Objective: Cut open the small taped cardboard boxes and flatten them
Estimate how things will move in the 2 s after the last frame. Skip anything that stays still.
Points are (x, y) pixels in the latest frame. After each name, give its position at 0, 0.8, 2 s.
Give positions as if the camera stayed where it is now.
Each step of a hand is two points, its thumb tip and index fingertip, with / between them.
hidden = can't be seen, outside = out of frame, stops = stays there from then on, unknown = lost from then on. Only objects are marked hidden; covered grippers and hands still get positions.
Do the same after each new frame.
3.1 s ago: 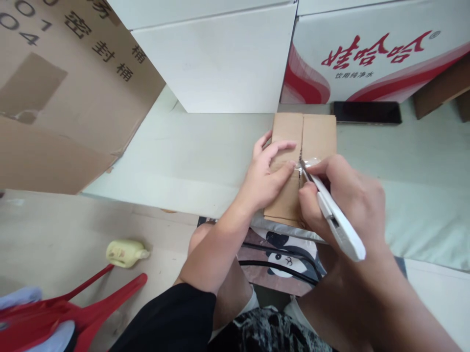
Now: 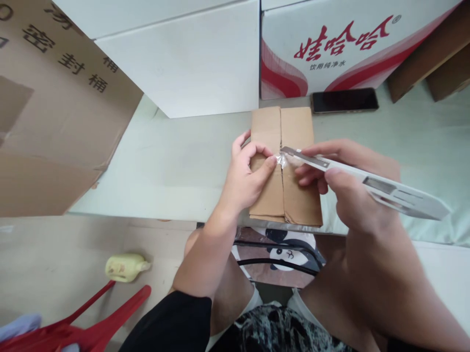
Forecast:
white utility knife: hidden (320, 208) (324, 235)

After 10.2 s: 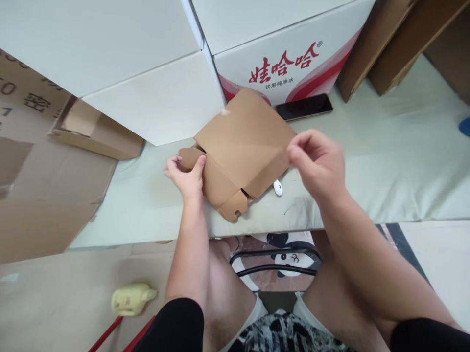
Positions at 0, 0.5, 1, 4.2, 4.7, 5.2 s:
small brown cardboard box: (248, 149) (250, 160) (259, 148) outside (395, 5) hidden
right hand: (283, 154)/(285, 157) (285, 164)/(285, 164) (298, 153)/(293, 156) (449, 100)/(448, 84) (441, 108)/(437, 97) (442, 105)/(430, 101)

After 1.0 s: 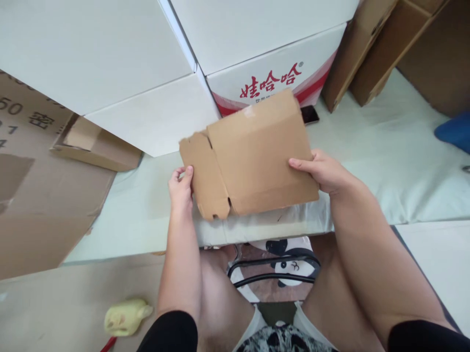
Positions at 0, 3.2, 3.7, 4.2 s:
small brown cardboard box: (251, 158) (451, 4) (364, 33) hidden
left hand: (196, 167)/(187, 171) (424, 76)/(400, 94) (375, 60)/(372, 80) unknown
right hand: (285, 164)/(283, 166) (418, 114)/(416, 100) (412, 121)/(408, 110) (412, 117)/(402, 115)

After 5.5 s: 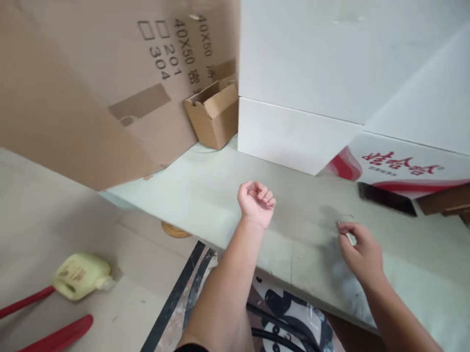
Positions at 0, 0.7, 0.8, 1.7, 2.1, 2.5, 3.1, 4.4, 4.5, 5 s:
small brown cardboard box: (214, 115) (213, 118) (215, 118) (318, 215) (344, 214) (326, 216) (330, 212) (325, 210) (321, 212) (318, 211)
left hand: (252, 181)/(257, 191) (215, 183)/(215, 189) (211, 182)/(209, 188) (225, 169)/(228, 178) (313, 169)/(301, 157) (318, 191)/(305, 174) (315, 189)/(306, 168) (329, 197)/(310, 166) (328, 196)/(309, 166) (316, 188)/(310, 178)
right hand: (343, 234)/(339, 232) (207, 131)/(197, 122) (206, 129)/(199, 125) (398, 243)/(388, 253) (446, 281)/(422, 285) (426, 296)/(402, 295) (393, 268)/(411, 243) (375, 262)/(395, 229) (363, 264)/(374, 232) (354, 262)/(360, 239)

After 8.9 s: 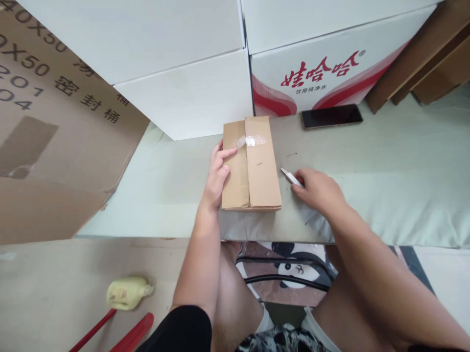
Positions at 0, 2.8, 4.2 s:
white utility knife: (293, 179) (344, 198) (338, 205)
small brown cardboard box: (250, 164) (291, 199) (290, 199)
left hand: (228, 170)/(236, 152) (269, 195)/(283, 172) (268, 192)/(281, 173)
right hand: (296, 185)/(294, 184) (295, 177)/(288, 170) (294, 181)/(287, 173)

